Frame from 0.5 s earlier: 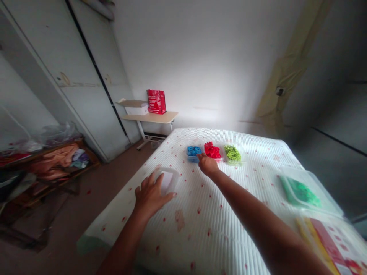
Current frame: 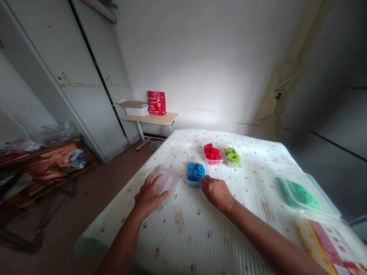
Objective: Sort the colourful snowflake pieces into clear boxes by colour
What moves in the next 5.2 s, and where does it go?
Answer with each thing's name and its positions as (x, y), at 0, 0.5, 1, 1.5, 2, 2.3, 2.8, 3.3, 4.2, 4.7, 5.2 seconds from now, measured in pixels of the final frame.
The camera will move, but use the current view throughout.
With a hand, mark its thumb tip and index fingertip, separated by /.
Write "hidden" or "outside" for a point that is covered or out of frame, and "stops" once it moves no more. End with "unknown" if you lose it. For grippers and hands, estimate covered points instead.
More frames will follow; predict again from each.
clear box of blue pieces: (196, 173) (202, 194) (204, 197) (203, 195) (202, 194) (202, 193) (203, 194) (203, 194) (237, 161) (287, 151) (285, 161)
clear lid with red label: (164, 183) (167, 172) (200, 175) (202, 186) (203, 186) (203, 187) (203, 187) (203, 188) (240, 154) (288, 146) (285, 158)
left hand: (166, 191)/(161, 176) (164, 182)/(166, 165) (189, 173)/(194, 172) (189, 183)/(186, 189) (193, 165)/(189, 172) (194, 167)/(191, 172) (194, 168)/(191, 173) (193, 168)/(191, 173) (201, 168)/(203, 174) (203, 171)/(205, 178) (202, 172)/(204, 179)
right hand: (204, 185)/(203, 187) (210, 190)/(207, 187) (214, 165)/(212, 158) (215, 176)/(213, 171) (213, 167)/(215, 174) (213, 169)/(215, 174) (212, 169)/(215, 175) (212, 169)/(215, 175) (248, 147)/(251, 150) (298, 142)/(300, 144) (292, 151)/(294, 154)

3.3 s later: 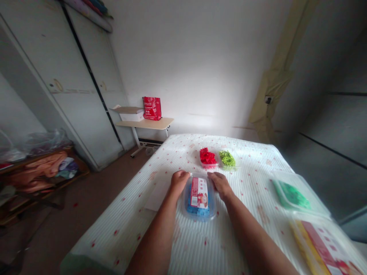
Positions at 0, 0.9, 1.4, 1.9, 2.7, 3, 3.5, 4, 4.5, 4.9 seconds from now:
clear box of blue pieces: (199, 199) (232, 164) (279, 153) (277, 163) stops
clear box of red pieces: (208, 158) (208, 158) (208, 158) (208, 158) (208, 157) (206, 168) (201, 193) stops
clear lid with red label: (199, 193) (234, 158) (279, 148) (278, 159) stops
clear lid with red label: (157, 196) (157, 196) (157, 196) (157, 196) (157, 196) (157, 196) (157, 196) (160, 190) (156, 187) (173, 178)
left hand: (189, 173)/(187, 178) (196, 173)/(199, 179) (198, 176)/(201, 183) (198, 177)/(200, 184) (208, 167)/(208, 166) (206, 179)/(205, 178) (186, 201)/(187, 195) (167, 201)/(159, 184) (161, 195)/(156, 181) (161, 181)/(173, 171)
right hand: (208, 173)/(211, 179) (242, 151)/(244, 153) (288, 144)/(290, 146) (284, 152)/(286, 156) (235, 137)/(236, 138) (225, 138)/(224, 138) (219, 162)/(216, 161) (223, 178)/(220, 176) (223, 178)/(220, 177) (221, 171)/(218, 168)

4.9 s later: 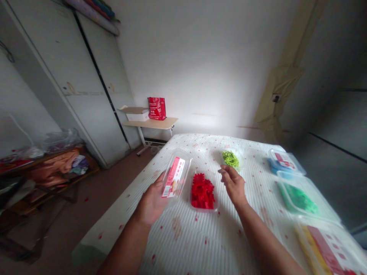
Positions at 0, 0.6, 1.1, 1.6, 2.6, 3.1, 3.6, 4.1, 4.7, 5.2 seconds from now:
clear box of red pieces: (203, 192) (203, 192) (202, 193) (202, 193) (202, 194) (202, 193) (209, 196) (225, 206) (228, 208) (244, 188)
clear box of lime pieces: (231, 160) (231, 160) (231, 160) (231, 160) (231, 160) (231, 160) (230, 159) (218, 160) (205, 164) (205, 166)
clear lid with red label: (174, 177) (203, 189) (203, 187) (203, 188) (203, 189) (204, 189) (210, 191) (226, 202) (230, 204) (245, 183)
left hand: (162, 180)/(175, 170) (190, 185)/(188, 193) (190, 179)/(189, 176) (192, 171)/(188, 177) (192, 173)/(190, 177) (192, 171)/(191, 178) (199, 178)/(196, 184) (215, 191)/(210, 196) (198, 170)/(195, 168) (198, 169)/(196, 165)
right hand: (222, 171)/(220, 168) (216, 173)/(211, 168) (212, 173)/(209, 169) (212, 169)/(214, 176) (211, 171)/(213, 177) (212, 178)/(212, 179) (240, 163)/(242, 160) (228, 166)/(229, 163) (241, 192)/(232, 188) unknown

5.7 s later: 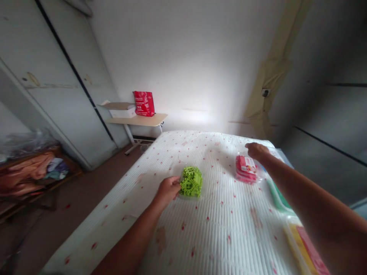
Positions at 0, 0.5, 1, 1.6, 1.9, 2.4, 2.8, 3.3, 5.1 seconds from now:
clear box of lime pieces: (192, 183) (188, 200) stops
clear lid with brown label: (140, 201) (140, 201) (141, 196) (172, 184) (186, 190) (187, 196) stops
left hand: (180, 187)/(181, 178) (152, 205)/(149, 189) (143, 210)/(147, 200) (155, 181)/(152, 169) (169, 190)/(170, 181) (172, 198)/(171, 189) (175, 174)/(173, 177) (182, 174)/(179, 178) unknown
right hand: (248, 150)/(243, 147) (210, 146)/(206, 144) (213, 174)/(209, 173) (201, 166)/(197, 162) (203, 172)/(199, 167) (204, 178)/(200, 174) (204, 172)/(205, 180) (202, 176)/(204, 181) (207, 175)/(207, 180)

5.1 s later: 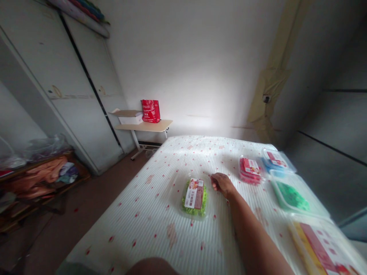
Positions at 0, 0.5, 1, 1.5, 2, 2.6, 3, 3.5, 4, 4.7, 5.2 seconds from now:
clear box of red pieces: (250, 170) (250, 170) (250, 170) (250, 170) (250, 170) (250, 170) (250, 170) (250, 170) (250, 170) (242, 167) (180, 163)
clear box of lime pieces: (195, 199) (195, 199) (195, 199) (194, 199) (239, 207) (256, 207) (255, 207) (200, 200) (158, 196) (148, 199) (146, 198)
clear lid with red label: (251, 166) (251, 166) (251, 166) (251, 166) (251, 166) (251, 166) (251, 166) (251, 166) (251, 166) (243, 163) (181, 159)
clear lid with brown label: (195, 194) (195, 194) (195, 194) (194, 194) (240, 201) (257, 202) (256, 202) (200, 196) (157, 192) (147, 194) (144, 194)
right hand: (212, 175)/(213, 180) (211, 176)/(213, 181) (211, 176)/(213, 182) (221, 191)/(221, 199) outside (352, 228)/(337, 226) (289, 231)/(282, 226) (240, 213)/(238, 217) (234, 194)/(233, 190) (249, 173)/(248, 175) (185, 167)/(186, 168)

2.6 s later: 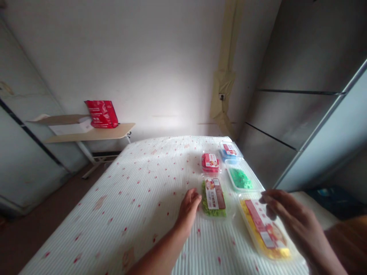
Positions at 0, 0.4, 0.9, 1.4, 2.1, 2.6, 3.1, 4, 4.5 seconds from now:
clear box of blue pieces: (229, 153) (229, 153) (229, 153) (229, 153) (229, 153) (229, 153) (229, 153) (201, 152) (187, 152)
clear box of red pieces: (210, 163) (210, 163) (210, 163) (210, 163) (203, 163) (139, 174) (121, 177) stops
clear box of lime pieces: (214, 199) (214, 199) (162, 211) (108, 224) (92, 233) (87, 234) (85, 226) stops
clear lid with red label: (230, 150) (230, 150) (230, 150) (230, 150) (230, 150) (230, 150) (230, 150) (201, 148) (186, 148)
clear lid with red label: (211, 160) (211, 160) (211, 160) (211, 160) (203, 160) (139, 169) (121, 173) stops
clear lid with brown label: (214, 194) (214, 195) (161, 206) (104, 220) (88, 228) (83, 229) (82, 221) stops
left hand: (200, 196)/(199, 191) (201, 200)/(198, 205) (145, 210)/(139, 218) (88, 229)/(87, 229) (71, 238)/(74, 235) (64, 241)/(71, 237) (61, 230)/(59, 232) (64, 227)/(71, 219) (65, 226)/(73, 218)
right hand: (268, 200)/(262, 200) (231, 217)/(229, 212) (196, 214)/(196, 217) (194, 193)/(195, 189) (209, 168)/(208, 170) (145, 177)/(146, 178) (124, 177)/(127, 181) unknown

